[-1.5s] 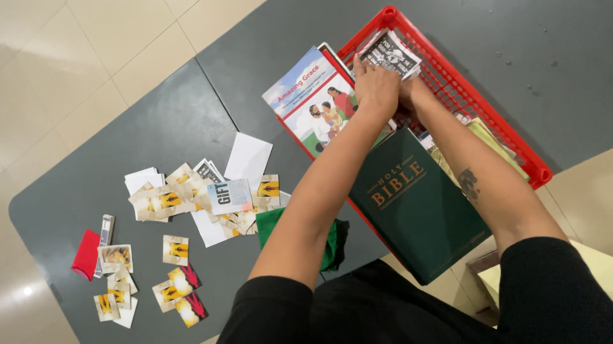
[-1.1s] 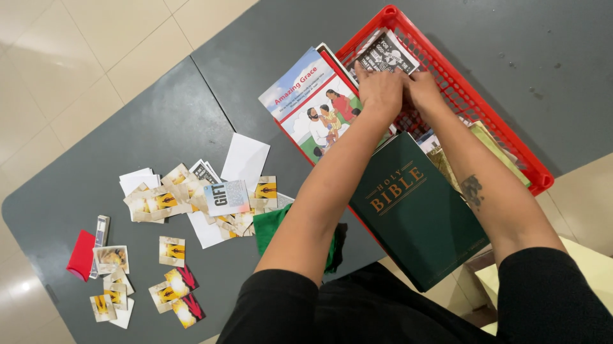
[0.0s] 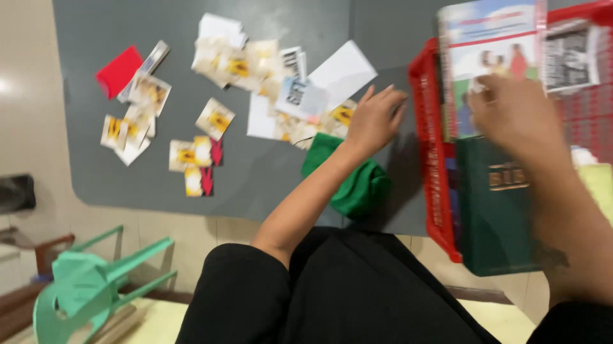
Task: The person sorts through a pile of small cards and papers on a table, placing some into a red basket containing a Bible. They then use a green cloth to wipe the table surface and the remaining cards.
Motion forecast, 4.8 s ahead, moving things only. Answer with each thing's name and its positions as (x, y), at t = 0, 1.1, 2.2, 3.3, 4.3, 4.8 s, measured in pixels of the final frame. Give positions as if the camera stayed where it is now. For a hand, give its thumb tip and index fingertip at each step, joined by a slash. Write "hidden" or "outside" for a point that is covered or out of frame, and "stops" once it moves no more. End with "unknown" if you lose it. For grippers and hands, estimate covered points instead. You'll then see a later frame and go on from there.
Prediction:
black-and-white leaflet with blank back: (262, 117) (277, 109) (242, 114) (240, 108) (247, 103) (263, 117)
few black-and-white leaflets: (292, 63) (292, 63) (292, 63) (285, 55) (273, 131) (284, 143)
pale blue GIFT booklet: (301, 98) (297, 119) (291, 137) stops
left hand: (402, 108)/(405, 99) (268, 123)/(261, 122) (224, 123)/(225, 122) (223, 112)/(223, 116) (230, 123)/(237, 113) (253, 136)/(257, 134)
right hand: (475, 96)/(479, 85) (285, 143)/(296, 107) (291, 70)/(308, 65) (287, 62)/(297, 57) (291, 129)/(289, 119) (296, 140)/(300, 135)

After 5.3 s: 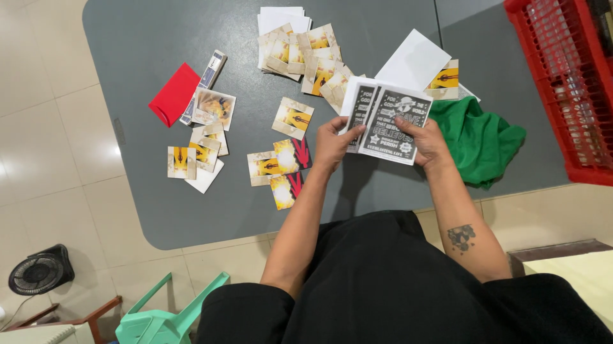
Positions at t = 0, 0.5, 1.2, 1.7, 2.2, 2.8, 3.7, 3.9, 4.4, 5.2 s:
black-and-white leaflet with blank back: (351, 103) (337, 89) (370, 117) (341, 114) (357, 159) (362, 148) (332, 142) (331, 142) (339, 139) (338, 116)
few black-and-white leaflets: (391, 124) (400, 121) (411, 119) (399, 124) (389, 142) (368, 148) (332, 142) (331, 142) (339, 139) (338, 116)
black-and-white leaflets with blank backs: (414, 62) (414, 62) (414, 62) (414, 62) (414, 62) (414, 62) (414, 67) (415, 70) (411, 72) (388, 109)
left hand: (361, 126)/(361, 122) (328, 119)/(316, 96) (388, 147)/(380, 125) (326, 135)/(301, 122) (361, 131)/(361, 121) (352, 150)/(350, 140) (332, 150)/(332, 146) (332, 150)/(331, 144) (340, 147)/(339, 144) (350, 130)/(351, 125)
right hand: (398, 120)/(396, 112) (406, 118)/(405, 109) (412, 109)/(396, 106) (410, 113)/(402, 110) (387, 129)/(380, 128) (367, 149)/(368, 133) (389, 101)/(412, 71) (394, 101)/(411, 79) (392, 104)/(401, 78) (400, 113)/(398, 104)

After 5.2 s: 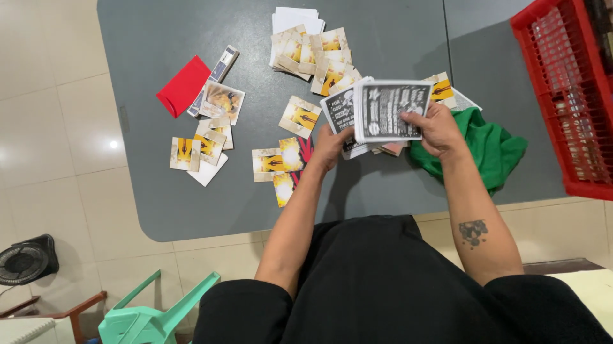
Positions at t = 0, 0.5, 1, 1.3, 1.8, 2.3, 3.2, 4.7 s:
green cloth: (482, 150) (482, 150) (482, 150) (482, 150) (482, 150) (482, 150) (460, 156) (503, 148)
black-and-white leaflet with blank back: (343, 115) (333, 102) (347, 132) (334, 125) (294, 133) (293, 136) (282, 129) (412, 117)
few black-and-white leaflets: (343, 115) (333, 102) (347, 132) (334, 125) (294, 133) (293, 136) (282, 129) (412, 117)
black-and-white leaflets with blank backs: (393, 111) (380, 117) (362, 143) (346, 132) (298, 133) (296, 135) (288, 131) (416, 116)
loose pile of yellow picture cards: (335, 72) (335, 72) (335, 72) (335, 72) (321, 62) (313, 80) (322, 109) (322, 109)
left hand: (354, 129)/(355, 125) (344, 124)/(345, 119) (355, 146)/(359, 139) (339, 133)/(343, 128) (295, 132)/(299, 133) (292, 135)/(295, 135) (280, 132)/(281, 131) (402, 136)/(403, 125)
right hand: (404, 114)/(403, 106) (400, 114)/(400, 108) (363, 134)/(382, 104) (352, 116)/(375, 94) (312, 77)/(326, 31) (303, 115)/(305, 78) (475, 151)/(482, 141) (424, 130)/(427, 118)

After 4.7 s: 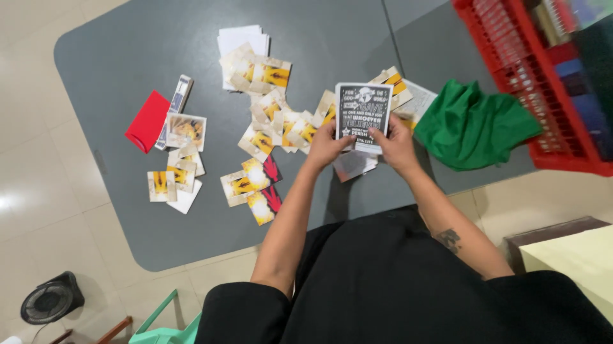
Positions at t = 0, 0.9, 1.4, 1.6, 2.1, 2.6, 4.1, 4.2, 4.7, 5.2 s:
green cloth: (474, 126) (474, 126) (474, 126) (474, 126) (474, 126) (474, 126) (387, 131) (374, 130) (358, 125) (306, 130)
black-and-white leaflet with blank back: (362, 117) outside outside outside outside hidden hidden hidden hidden hidden
few black-and-white leaflets: (362, 117) outside outside outside outside hidden hidden hidden hidden hidden
black-and-white leaflets with blank backs: (362, 117) outside outside outside outside hidden hidden hidden hidden hidden
yellow and red picture card: (237, 187) (237, 187) (237, 187) (237, 187) (237, 187) (237, 187) (262, 148) (266, 147) (248, 143) (305, 145)
yellow and red picture card: (262, 172) (262, 172) (262, 172) (262, 172) (262, 172) (262, 172) (274, 142) (279, 141) (264, 134) (254, 141)
left hand: (353, 138)/(353, 127) outside outside outside outside (378, 100)/(373, 90) (263, 155)/(245, 153) (262, 152)/(251, 152) (226, 143)/(229, 143) (302, 131)/(306, 121)
right hand: (370, 130)/(371, 118) outside outside outside outside (402, 92)/(412, 75) (376, 128)/(383, 121) (364, 126)/(368, 121) (354, 119)/(356, 109) (304, 138)/(304, 127)

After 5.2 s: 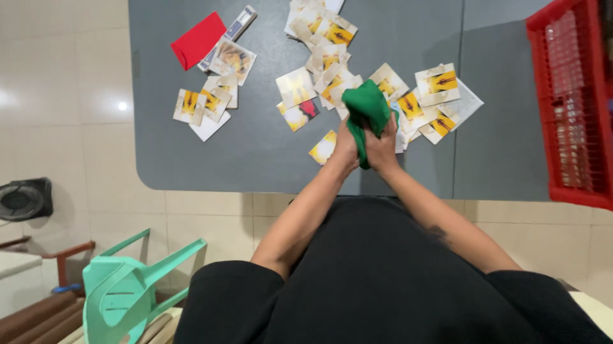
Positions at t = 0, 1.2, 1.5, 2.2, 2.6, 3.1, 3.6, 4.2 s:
green cloth: (367, 113) (384, 126) (397, 116) (370, 112) (376, 119) (376, 121) (380, 117) (369, 146)
yellow and red picture card: (354, 129) hidden hidden (286, 139) (278, 142) (283, 143) stops
yellow and red picture card: (326, 148) (326, 148) (326, 148) (326, 148) (326, 148) (340, 141) (337, 129) (349, 110)
left hand: (361, 113)/(367, 105) (367, 100)/(391, 98) (373, 117)/(384, 103) (312, 157)/(285, 125) (330, 165)/(297, 127) (349, 167)/(331, 129) (337, 131)/(331, 120) (334, 110)/(331, 103)
right hand: (365, 118)/(368, 108) (375, 128)/(382, 114) (377, 124)/(379, 116) (368, 114)/(373, 101) (378, 120)/(383, 108) (379, 123)/(384, 110) (378, 120)/(389, 102) (354, 120)/(357, 112)

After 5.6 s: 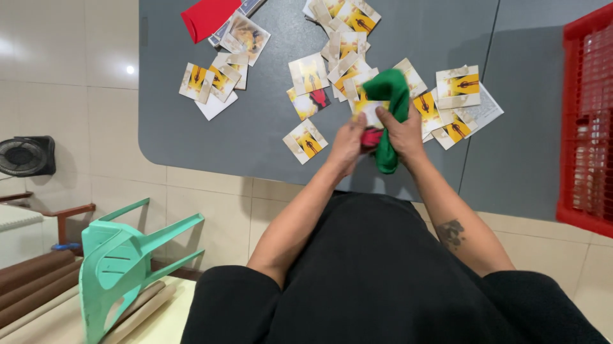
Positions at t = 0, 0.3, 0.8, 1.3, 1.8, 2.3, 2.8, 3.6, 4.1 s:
green cloth: (389, 107) (357, 125) (387, 88) (415, 118) (415, 118) (415, 118) (429, 119) (422, 116) (387, 103)
yellow and red picture card: (306, 141) (306, 141) (306, 141) (306, 141) (290, 137) (296, 137) (308, 143) stops
yellow and red picture card: (371, 124) (368, 128) (363, 136) (314, 142) (299, 136) (300, 136) (308, 143) stops
yellow and beige picture card: (308, 74) (308, 74) (308, 74) (308, 74) (308, 74) (308, 74) (308, 70) (311, 81) (372, 124)
left hand: (362, 116)/(370, 113) (340, 108)/(366, 104) (339, 106)/(373, 105) (298, 133)/(295, 131) (296, 139)/(277, 129) (296, 142)/(276, 131) (308, 88)/(297, 73) (306, 84)/(306, 84) (375, 119)/(384, 111)
right hand: (384, 104)/(392, 93) (372, 132)/(371, 114) (385, 97)/(393, 94) (336, 141)/(340, 130) (318, 141)/(318, 128) (316, 149)/(316, 127) (377, 111)/(387, 82) (413, 120)/(421, 107) (388, 97)/(403, 83)

